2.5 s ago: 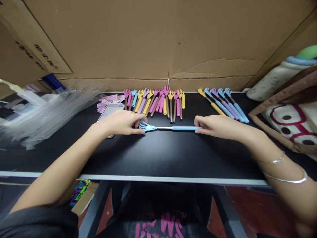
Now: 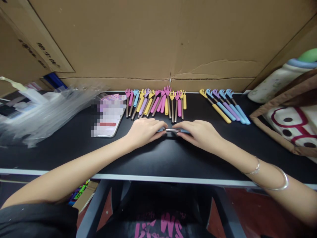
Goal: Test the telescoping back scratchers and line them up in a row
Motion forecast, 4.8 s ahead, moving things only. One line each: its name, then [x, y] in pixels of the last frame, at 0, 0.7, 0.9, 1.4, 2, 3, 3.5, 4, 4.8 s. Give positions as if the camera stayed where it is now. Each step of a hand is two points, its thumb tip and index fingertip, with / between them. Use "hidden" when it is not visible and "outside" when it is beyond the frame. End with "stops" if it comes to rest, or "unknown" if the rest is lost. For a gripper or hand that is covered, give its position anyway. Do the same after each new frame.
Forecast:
light blue telescoping back scratcher: [172, 131] [174, 96] [176, 99] [170, 108] [170, 107] [179, 116] [175, 106] [173, 105] [178, 115]
left hand: [165, 130]/[163, 128] [123, 93]/[119, 92] [106, 94]/[103, 96] [86, 104]/[83, 110] [92, 106]/[87, 110] [160, 114]/[150, 115] [100, 101]/[94, 101] [96, 101]/[95, 105] [162, 112]/[154, 114]
right hand: [178, 132]/[175, 128] [223, 101]/[222, 101] [246, 104]/[247, 104] [252, 112]/[252, 112] [249, 111]/[247, 109] [193, 118]/[200, 119] [256, 112]/[260, 112] [246, 111]/[249, 110] [188, 116]/[195, 117]

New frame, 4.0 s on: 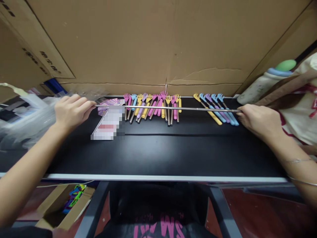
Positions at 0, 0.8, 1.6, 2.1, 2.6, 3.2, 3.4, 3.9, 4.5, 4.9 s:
light blue telescoping back scratcher: [168, 108] [173, 118] [172, 112] [173, 114] [173, 116] [171, 107] [170, 109] [170, 119] [171, 122] [170, 109]
left hand: [96, 105]/[95, 109] [158, 115]/[151, 117] [109, 107]/[106, 111] [152, 112]/[147, 115] [155, 114]/[148, 115] [98, 104]/[93, 110] [100, 106]/[99, 110] [139, 117]/[136, 119] [162, 122]/[156, 123] [107, 106]/[102, 110]
right hand: [234, 114]/[237, 112] [182, 118]/[189, 119] [229, 116]/[235, 118] [189, 117]/[194, 119] [184, 117]/[191, 118] [239, 112]/[244, 111] [233, 112]/[236, 112] [198, 119]/[196, 117] [172, 124]/[176, 123] [226, 113]/[230, 114]

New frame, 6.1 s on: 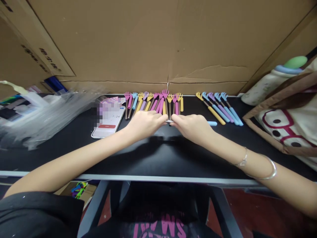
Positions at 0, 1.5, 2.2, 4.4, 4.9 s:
light blue telescoping back scratcher: [170, 122] [170, 121] [173, 112] [168, 104] [162, 110]
left hand: [165, 121]/[159, 122] [142, 123]/[139, 124] [121, 106]/[115, 110] unknown
right hand: [172, 122]/[177, 122] [193, 121]/[199, 124] [216, 114]/[225, 117] [277, 104]/[263, 97] [260, 110]/[264, 93]

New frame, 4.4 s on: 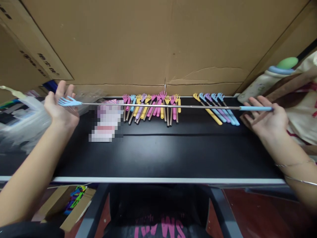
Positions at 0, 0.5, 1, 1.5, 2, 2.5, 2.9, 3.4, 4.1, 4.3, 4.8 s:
light blue telescoping back scratcher: [166, 106] [160, 111] [165, 109] [171, 114] [171, 118] [171, 119] [174, 119] [171, 117] [172, 121] [172, 123] [173, 131]
right hand: [271, 104]/[257, 97] [255, 109]/[258, 93] [280, 98]/[265, 86] [259, 97]/[237, 91] [240, 107]/[237, 99] [216, 109]/[214, 98] [212, 117]/[208, 107] [207, 119]/[204, 116] [185, 124]/[184, 121] [184, 127]/[184, 123] [178, 134]/[175, 129]

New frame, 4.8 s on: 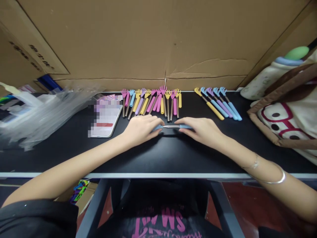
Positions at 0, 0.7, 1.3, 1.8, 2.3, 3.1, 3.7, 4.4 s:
light blue telescoping back scratcher: [173, 126] [164, 106] [168, 111] [173, 126] [166, 108] [174, 122] [175, 119] [171, 126]
left hand: [162, 128]/[161, 126] [83, 106]/[89, 108] [133, 110]/[132, 115] [162, 122]/[156, 126] [89, 108]/[86, 114] [156, 119]/[155, 124] [164, 119]/[165, 116] [155, 129]/[157, 124]
right hand: [179, 129]/[175, 125] [239, 109]/[241, 109] [197, 114]/[202, 116] [174, 126]/[181, 128] [238, 110]/[243, 112] [179, 123]/[186, 126] [178, 121]/[180, 118] [184, 128]/[180, 125]

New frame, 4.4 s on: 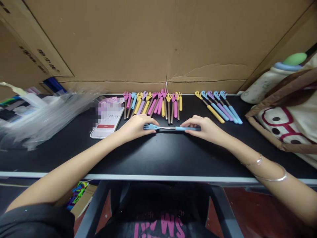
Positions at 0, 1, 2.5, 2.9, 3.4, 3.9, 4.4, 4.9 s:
light blue telescoping back scratcher: [172, 128] [172, 132] [173, 132] [175, 133] [177, 136] [203, 138] [215, 124] [205, 110]
left hand: [155, 131]/[158, 127] [156, 133]/[158, 128] [149, 135]/[153, 127] [151, 136]/[154, 128] [153, 135]/[157, 127] [153, 133]/[156, 128] [153, 130]/[157, 127] [153, 130]/[157, 127]
right hand: [185, 131]/[180, 128] [184, 134]/[181, 130] [187, 135]/[183, 132] [185, 134]/[183, 131] [184, 139]/[179, 137] [213, 144]/[209, 141] [214, 124]/[215, 123] [201, 107]/[200, 108]

